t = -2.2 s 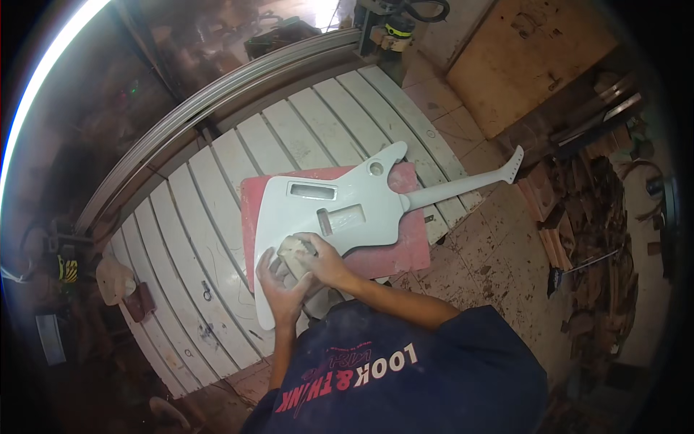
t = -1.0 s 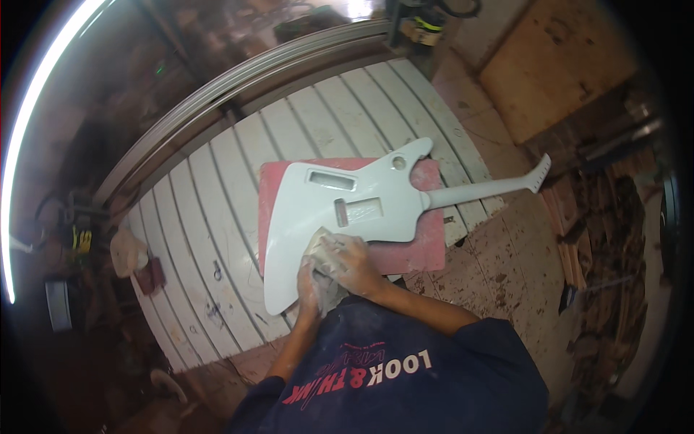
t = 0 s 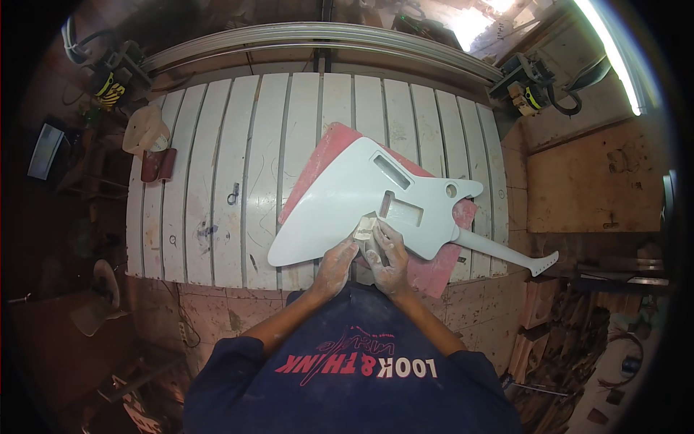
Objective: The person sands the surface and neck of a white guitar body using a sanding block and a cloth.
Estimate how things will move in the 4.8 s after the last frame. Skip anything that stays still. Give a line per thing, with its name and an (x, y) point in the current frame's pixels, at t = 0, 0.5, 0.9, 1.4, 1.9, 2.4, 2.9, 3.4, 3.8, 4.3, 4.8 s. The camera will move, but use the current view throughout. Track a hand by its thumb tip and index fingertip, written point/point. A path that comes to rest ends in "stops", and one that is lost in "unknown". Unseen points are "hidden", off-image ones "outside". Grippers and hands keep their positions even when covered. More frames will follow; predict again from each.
sanding block wrapped in pale sandpaper: (367, 231) (347, 254) (352, 187) (297, 224) (319, 191) (304, 211) (314, 196) (375, 138) (365, 157) (306, 230) (330, 215)
left hand: (355, 245)/(363, 234) (342, 263)/(327, 246) (300, 263)/(276, 234) (302, 265)/(282, 241) stops
right hand: (368, 251)/(372, 228) (344, 269)/(347, 241) (351, 198)/(355, 176) (301, 229)/(294, 217) (319, 199)/(314, 191) (309, 217)/(304, 208) (317, 206)/(310, 195) (369, 143)/(375, 140) (348, 181)/(350, 173) (310, 238)/(307, 231) (332, 226)/(328, 215)

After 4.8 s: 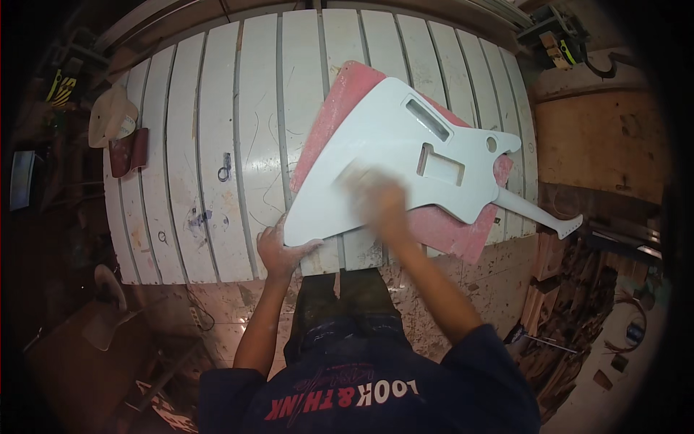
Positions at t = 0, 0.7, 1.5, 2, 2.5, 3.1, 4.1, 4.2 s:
sanding block wrapped in pale sandpaper: (354, 178) (299, 233) (339, 208) (313, 220) (415, 137) (372, 173) (370, 99) (344, 126)
right hand: (356, 192)/(351, 179) (312, 242)/(306, 229) (357, 215)/(360, 205) (326, 226)/(317, 206) (410, 152)/(420, 131) (369, 193)/(371, 167) (361, 127)/(364, 116) (349, 139)/(352, 124)

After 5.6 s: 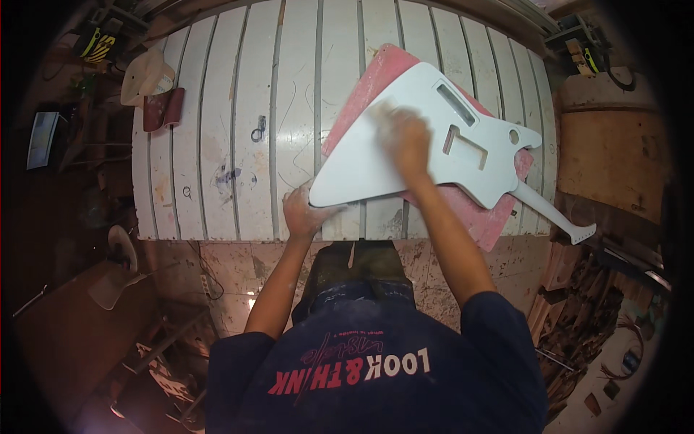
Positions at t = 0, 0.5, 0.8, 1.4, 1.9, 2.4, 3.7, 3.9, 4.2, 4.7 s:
sanding block wrapped in pale sandpaper: (383, 114) (359, 166) (423, 148) (376, 176) (443, 132) (426, 165) (443, 128) (436, 131) (419, 150) (432, 91)
right hand: (373, 149)/(369, 131) (353, 188)/(352, 171) (399, 170)/(404, 148) (396, 189)/(400, 166) (428, 156)/(441, 134) (429, 175)/(432, 154) (435, 148)/(438, 125) (435, 149)/(437, 125) (421, 161)/(422, 139) (430, 116)/(429, 94)

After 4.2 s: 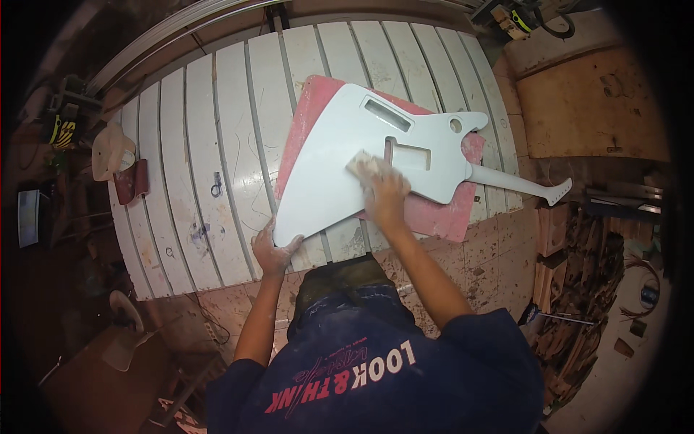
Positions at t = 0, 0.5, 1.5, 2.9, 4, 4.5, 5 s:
sanding block wrapped in pale sandpaper: (363, 167) (364, 106) (328, 144) (315, 180) (315, 166) (347, 101) (316, 159)
right hand: (368, 177)/(363, 156) (368, 131)/(361, 111) (335, 157)/(323, 140) (328, 184)/(311, 171) (326, 176)/(312, 159) (341, 131)/(340, 110) (324, 177)/(312, 160)

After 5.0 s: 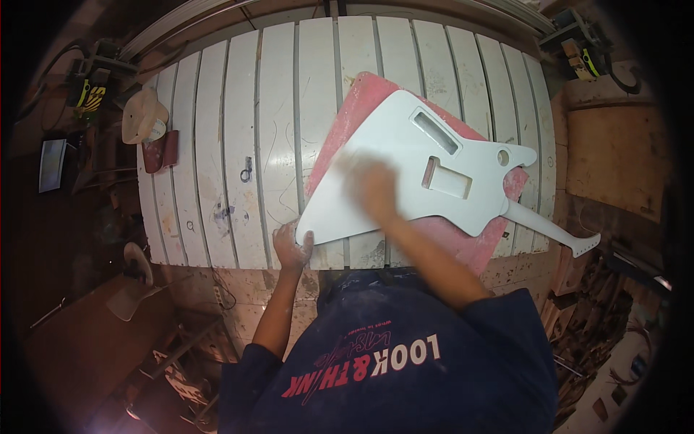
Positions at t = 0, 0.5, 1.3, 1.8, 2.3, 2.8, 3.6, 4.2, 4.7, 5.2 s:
sanding block wrapped in pale sandpaper: (347, 164) (326, 205) (348, 166) (413, 107) (453, 154) (484, 153) (450, 170) (465, 172) (487, 174) (460, 192)
left hand: (312, 234)/(297, 222) (302, 232)/(296, 223) (300, 230)/(295, 227) (297, 228)/(295, 227) (295, 231)/(291, 230) (293, 232)/(289, 233) (293, 230)/(289, 231) (296, 227)/(292, 228) (297, 224)/(293, 222) (406, 170)/(391, 134)
right hand: (353, 184)/(343, 164) (342, 205)/(324, 188) (355, 182)/(347, 159) (395, 138)/(397, 113) (447, 171)/(459, 152) (465, 164)/(479, 146) (448, 183)/(465, 165) (450, 185)/(469, 171) (474, 190)/(486, 174) (465, 203)/(465, 185)

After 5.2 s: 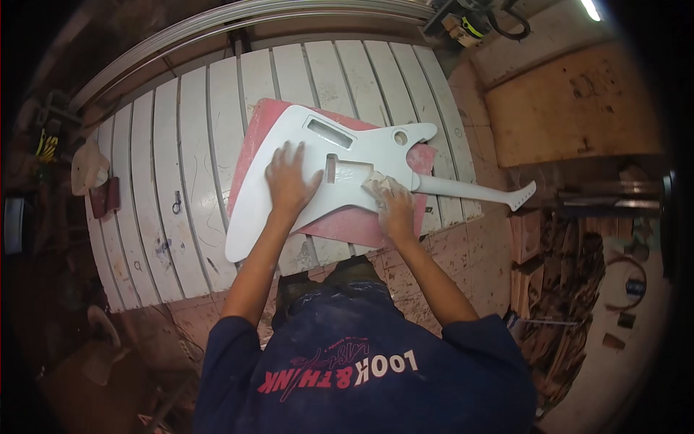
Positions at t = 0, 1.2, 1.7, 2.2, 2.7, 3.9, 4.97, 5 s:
sanding block wrapped in pale sandpaper: (376, 183) (379, 153) (369, 165) (422, 123) (396, 151) (398, 147) (398, 158) (396, 162)
left hand: (319, 173)/(300, 144) (352, 161)/(329, 144) stops
right hand: (383, 192)/(379, 175) (383, 172)/(375, 155) (380, 171)/(371, 153) (409, 140)/(413, 121) (405, 164)/(405, 141) (402, 160)/(408, 143) (409, 158)/(412, 144) (408, 159)/(411, 145)

